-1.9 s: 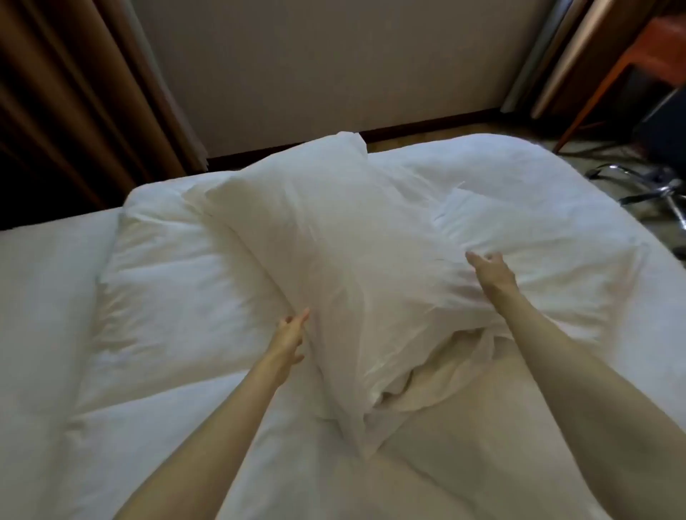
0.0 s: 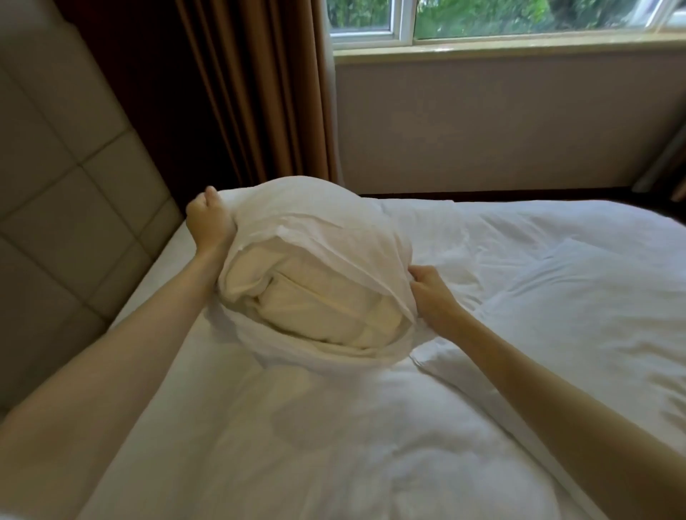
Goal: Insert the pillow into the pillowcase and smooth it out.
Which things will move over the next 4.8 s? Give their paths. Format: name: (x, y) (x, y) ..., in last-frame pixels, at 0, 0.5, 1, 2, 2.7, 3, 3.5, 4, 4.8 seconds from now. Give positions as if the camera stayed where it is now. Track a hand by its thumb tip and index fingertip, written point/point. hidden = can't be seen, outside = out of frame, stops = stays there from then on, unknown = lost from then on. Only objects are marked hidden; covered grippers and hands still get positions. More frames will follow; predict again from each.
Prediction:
white pillow in pillowcase: (316, 268) (269, 292) (183, 314) (179, 343) (159, 312) (137, 278) (153, 276) (133, 239) (169, 241)
left hand: (210, 188)/(218, 210) (185, 286)/(191, 299) (122, 248)/(142, 258) (146, 322)/(138, 302) (100, 228)/(89, 251) (29, 170)/(30, 197) outside (9, 140)/(1, 157) (102, 203)/(90, 200)
right hand: (399, 280)/(396, 295) (337, 237)/(348, 243) (182, 235)/(184, 240) (185, 326)/(188, 291) (219, 295)/(252, 280) (232, 305)/(233, 321) (231, 271)/(207, 270) (187, 231)/(165, 229) (184, 233)/(190, 244)

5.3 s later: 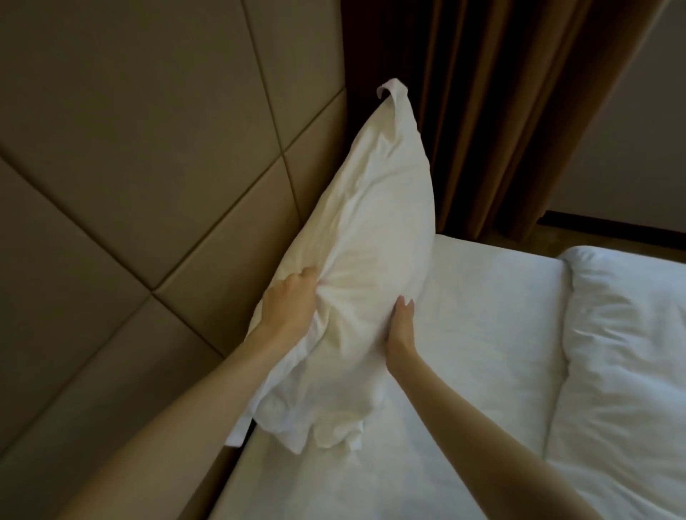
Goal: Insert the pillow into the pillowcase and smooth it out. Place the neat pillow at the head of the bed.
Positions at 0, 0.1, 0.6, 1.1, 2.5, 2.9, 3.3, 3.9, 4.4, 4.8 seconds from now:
white pillow in pillowcase: (359, 273) (351, 278) (357, 276) (341, 272) stops
left hand: (313, 282)/(307, 271) (306, 274)/(300, 258) (315, 257)/(327, 235) (312, 252)/(293, 226) (340, 257)/(347, 229) (298, 362)/(303, 318) (221, 390)/(240, 351) outside outside outside
right hand: (402, 298)/(409, 298) (396, 294)/(405, 294) (385, 311)/(393, 295) (398, 258)/(409, 247) (416, 299)/(409, 303) (355, 332)/(379, 318) (362, 414)/(361, 419) outside outside unknown

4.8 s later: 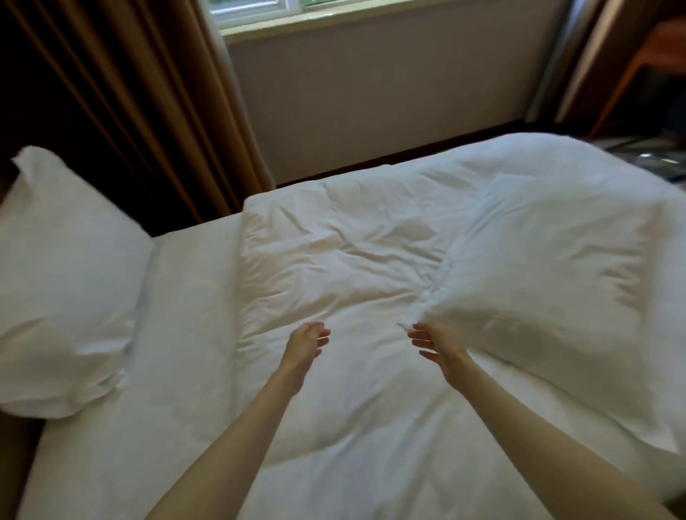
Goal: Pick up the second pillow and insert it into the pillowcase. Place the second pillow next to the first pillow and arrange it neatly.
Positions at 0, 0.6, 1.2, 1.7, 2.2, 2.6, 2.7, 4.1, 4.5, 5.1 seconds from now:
white pillow in pillowcase: (557, 284) (557, 284) (534, 282) (534, 274) (467, 222) (325, 185) (287, 197) (296, 397) (298, 386) (251, 396)
left hand: (320, 329)/(328, 327) (483, 271)/(473, 269) (476, 285)/(446, 286) (495, 243)/(491, 244) (454, 153)/(456, 146) (248, 134)/(250, 119) (183, 155)/(171, 147) (179, 440)/(178, 449) (202, 410)/(210, 432) (100, 366)/(117, 370)
right hand: (417, 326)/(411, 329) (648, 313)/(647, 319) (609, 304)/(637, 328) (603, 280)/(611, 282) (564, 202)/(553, 207) (413, 139)/(413, 128) (370, 148)/(370, 138) (324, 326)/(354, 314) (312, 338)/(334, 330) (292, 339)/(303, 337)

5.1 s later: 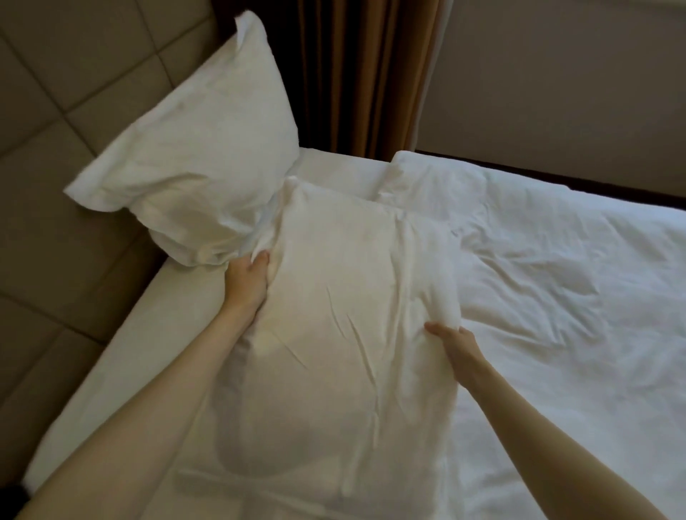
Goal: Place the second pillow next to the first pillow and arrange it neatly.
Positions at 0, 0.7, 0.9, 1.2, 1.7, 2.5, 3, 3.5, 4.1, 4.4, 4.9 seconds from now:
white pillow in pillowcase: (338, 343) (156, 311) (95, 345) (85, 373) (69, 378) (129, 326) (129, 326) (129, 326) (139, 310) (119, 317) (70, 367)
left hand: (261, 252)/(268, 263) outside outside outside outside (97, 268)/(116, 242) (122, 186)/(130, 168) (134, 190)/(138, 176) (138, 173)/(130, 179) (120, 192)/(127, 176) (34, 329)/(51, 291)
right hand: (425, 326)/(430, 328) (211, 350)/(223, 344) (156, 367)/(154, 367) (132, 347)/(121, 346) (115, 316)/(127, 308) (183, 270)/(196, 265) (164, 219)/(175, 203) (226, 255)/(245, 255) (231, 250)/(237, 247) (215, 255)/(229, 251) (166, 329)/(184, 319)

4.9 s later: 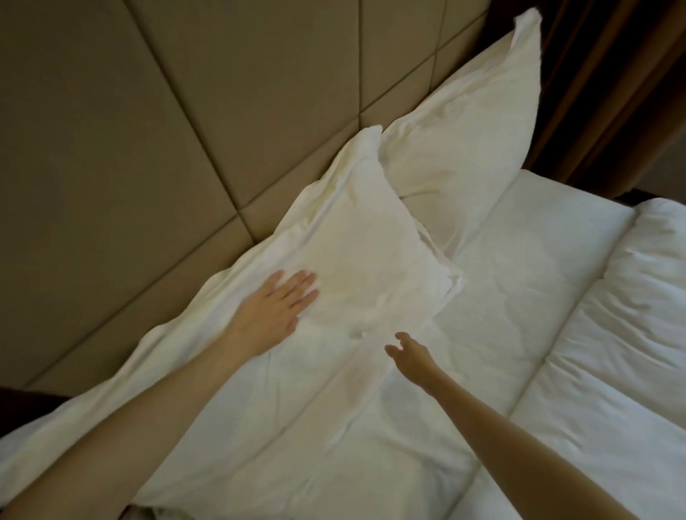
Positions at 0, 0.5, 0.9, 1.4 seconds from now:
left hand: (300, 312)/(319, 281) (247, 362)/(259, 328) (218, 354)/(221, 315) (265, 453)/(287, 431)
right hand: (388, 346)/(397, 336) (333, 355)/(346, 333) (328, 414)/(358, 384) (363, 384)/(372, 372)

